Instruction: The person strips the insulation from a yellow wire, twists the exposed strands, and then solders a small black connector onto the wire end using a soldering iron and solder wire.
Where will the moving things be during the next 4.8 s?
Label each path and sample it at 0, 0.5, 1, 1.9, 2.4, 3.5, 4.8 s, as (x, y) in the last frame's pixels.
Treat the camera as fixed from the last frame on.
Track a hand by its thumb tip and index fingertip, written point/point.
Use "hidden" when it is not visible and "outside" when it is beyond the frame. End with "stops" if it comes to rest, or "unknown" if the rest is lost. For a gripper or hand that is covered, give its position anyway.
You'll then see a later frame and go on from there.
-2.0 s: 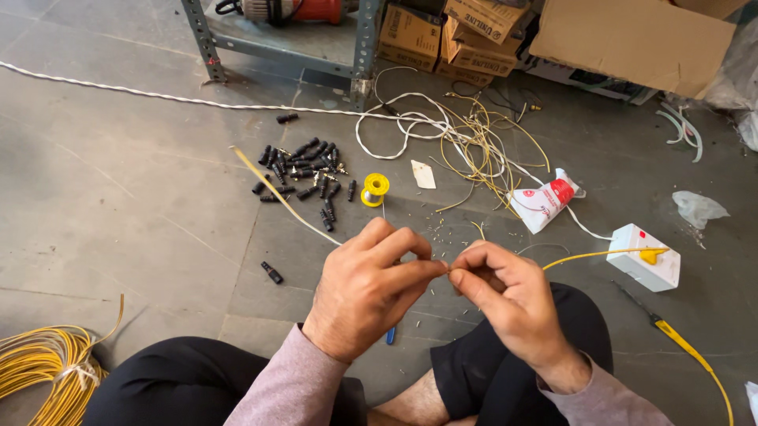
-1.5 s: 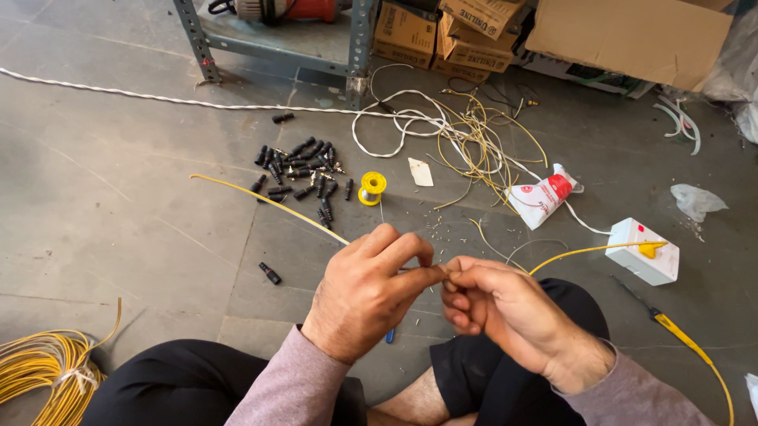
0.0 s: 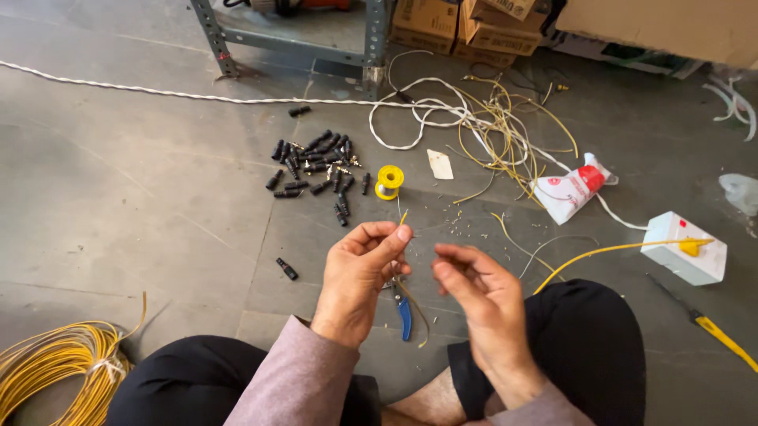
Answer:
short yellow wire: (398, 279) (407, 280) (388, 216) (361, 229) (355, 234) (387, 220) (423, 248)
blue-handled wire stripper: (400, 303) (400, 303) (400, 303) (418, 290) (413, 286) (436, 244) (452, 248)
left hand: (401, 232)/(397, 229) (415, 247)/(421, 233) (387, 227)/(388, 223) (387, 222)/(378, 208) (377, 219)/(377, 209) (386, 226)/(400, 234) (423, 256)/(424, 252)
right hand: (442, 270)/(438, 251) (436, 241)/(432, 237) (433, 258)/(428, 259) (416, 296)/(414, 279) (408, 301)/(400, 281) (426, 284)/(404, 243) (433, 255)/(427, 249)

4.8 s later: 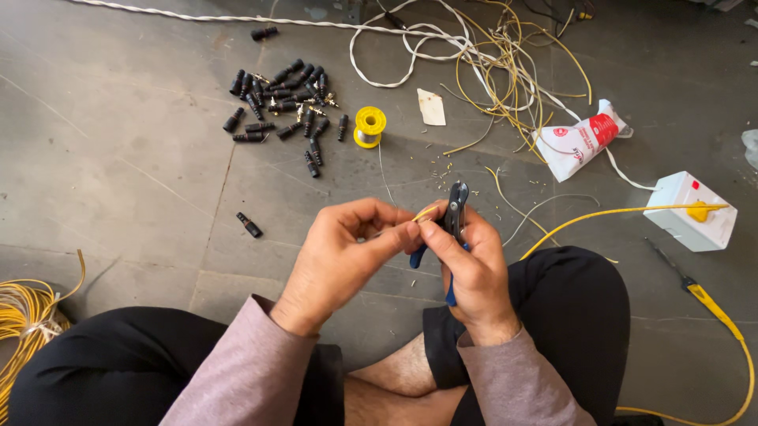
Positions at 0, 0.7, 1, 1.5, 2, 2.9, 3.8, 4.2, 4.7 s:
short yellow wire: (417, 218) (397, 215) (397, 223) (310, 238) (307, 231) (374, 213) (384, 212) (389, 210) (389, 208)
blue-handled wire stripper: (449, 234) (451, 238) (462, 233) (445, 232) (441, 232) (431, 233) (414, 216) stops
left hand: (415, 229)/(418, 224) (397, 220)/(406, 201) (403, 232)/(412, 213) (420, 242)/(422, 223) (400, 237)/(399, 222) (406, 208)/(411, 193) (401, 214)/(398, 195) stops
right hand: (429, 226)/(423, 219) (438, 223)/(427, 216) (435, 236)/(432, 220) (435, 210)/(421, 213) (404, 186)/(397, 194) (415, 248)/(407, 227) (403, 237)/(395, 218) stops

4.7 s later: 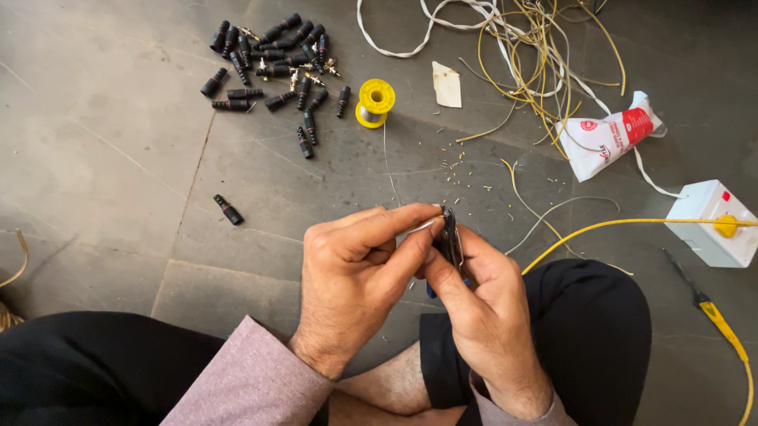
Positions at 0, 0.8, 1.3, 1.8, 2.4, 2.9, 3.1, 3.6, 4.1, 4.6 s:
short yellow wire: (415, 228) (414, 227) (413, 227) (411, 228) (415, 227) (422, 230) (414, 234) (408, 277) (419, 268) (416, 273)
blue-handled wire stripper: (449, 246) (450, 244) (450, 245) (449, 246) (456, 247) (465, 264) (530, 277) (524, 348) (498, 298) (471, 307)
left hand: (428, 231)/(430, 206) (421, 230)/(428, 206) (420, 231)/(428, 205) (421, 231)/(428, 208) (422, 231)/(429, 209) (432, 232)/(436, 211) (435, 243)/(440, 228) (442, 283)/(451, 267) (422, 291)/(434, 273) (423, 298)/(442, 279)
right hand: (425, 254)/(414, 229) (423, 251)/(412, 241) (426, 254)/(414, 245) (426, 254)/(412, 243) (428, 253)/(416, 244) (434, 256)/(432, 238) (479, 258)/(496, 239) (475, 304)/(504, 293) (458, 283)/(462, 279) (470, 260)/(441, 283)

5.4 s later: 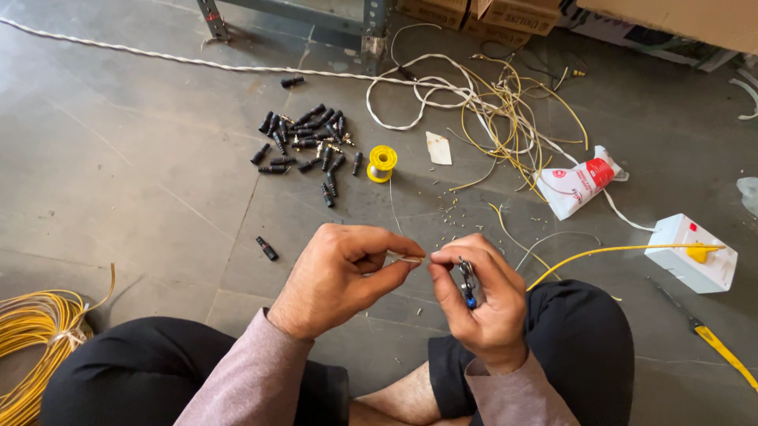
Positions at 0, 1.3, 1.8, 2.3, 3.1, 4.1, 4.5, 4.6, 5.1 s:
short yellow wire: (403, 257) (403, 260) (408, 266) (404, 261) (409, 271) (293, 183) (293, 190) (299, 190) (346, 177)
blue-handled wire stripper: (467, 284) (474, 285) (470, 286) (488, 273) (470, 282) (361, 285) stops
small stained white card: (438, 148) (438, 148) (438, 148) (438, 148) (438, 148) (438, 148) (439, 157) (436, 153) (392, 204)
left hand: (405, 267)/(414, 253) (412, 270)/(417, 258) (412, 279)/(421, 266) (410, 274)/(420, 258) (414, 278)/(424, 262) (271, 184)/(298, 200) (277, 195)/(294, 206) (285, 197)/(302, 208) (338, 198)/(343, 190)
right hand: (434, 267)/(440, 255) (439, 266)/(444, 255) (436, 269)/(443, 263) (445, 267)/(448, 255) (435, 267)/(440, 263) (415, 175)/(423, 187) (439, 167)/(455, 169) (437, 164)/(449, 166) (414, 211)/(413, 201)

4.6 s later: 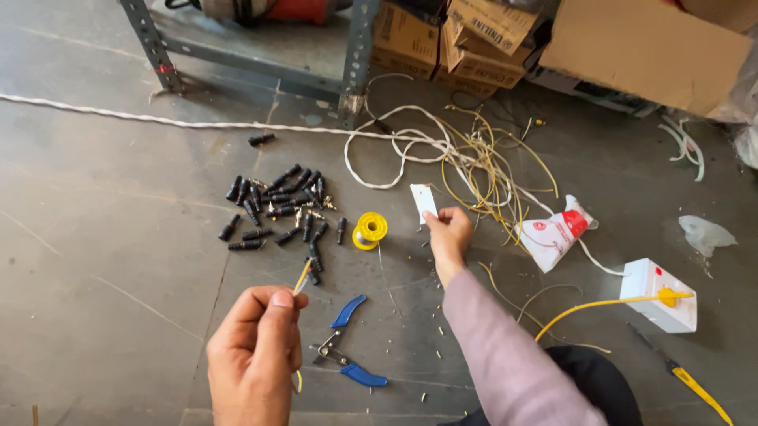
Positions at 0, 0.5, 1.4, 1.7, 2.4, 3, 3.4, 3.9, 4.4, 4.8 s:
short yellow wire: (298, 284) (391, 304) (354, 344) (352, 345) (352, 347) (357, 354) (359, 355) (394, 334) stops
small stained white card: (424, 202) (435, 321) (438, 361) (436, 364) (437, 364) (442, 355) (448, 340) (443, 343) (437, 351) (434, 351)
left hand: (282, 296)/(302, 307) (384, 336)/(385, 317) (386, 343)/(377, 338) (386, 342)/(377, 337) (387, 344)/(377, 340) (391, 356)/(379, 344) (394, 354)/(384, 351) (391, 348)/(370, 373) (387, 346)/(371, 371) (384, 346)/(369, 371)
right hand: (425, 213)/(436, 214) (454, 318)/(447, 301) (467, 344)/(463, 331) (466, 346)/(461, 334) (465, 348)/(462, 336) (473, 340)/(467, 333) (481, 329)/(476, 329) (475, 334)/(469, 324) (468, 340)/(466, 328) (465, 342)/(464, 327)

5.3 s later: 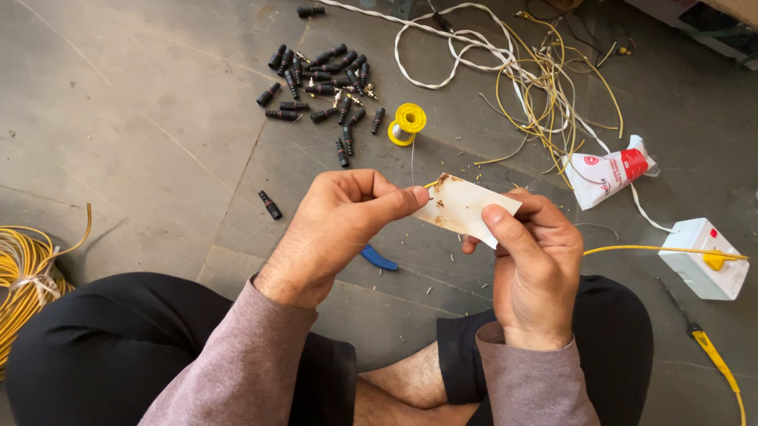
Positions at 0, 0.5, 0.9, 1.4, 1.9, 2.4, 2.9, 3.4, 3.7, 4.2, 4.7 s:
short yellow wire: (428, 186) (430, 186) (427, 186) (427, 187) (437, 196) (434, 188) (409, 166) (427, 161) (427, 256) (512, 261) (577, 253)
small stained white card: (465, 209) (464, 211) (462, 211) (459, 210) (458, 208) (467, 192) (483, 139) (479, 118) stops
left hand: (422, 195)/(400, 219) (424, 194)/(399, 218) (423, 194)/(402, 219) (426, 199)/(404, 222) (430, 205)/(403, 227) (426, 198)/(406, 220) (406, 177)/(405, 180) (419, 176)/(415, 170) (458, 201)/(457, 201) (521, 209)/(523, 205) (547, 222)/(556, 222)
right hand: (497, 211)/(496, 200) (494, 211)/(497, 199) (487, 215)/(486, 209) (479, 219)/(481, 206) (480, 217)/(481, 204) (495, 203)/(494, 195) (479, 147)/(480, 151) (494, 159)/(494, 153) (506, 197)/(479, 192) (565, 207)/(551, 197) (612, 243)/(609, 239)

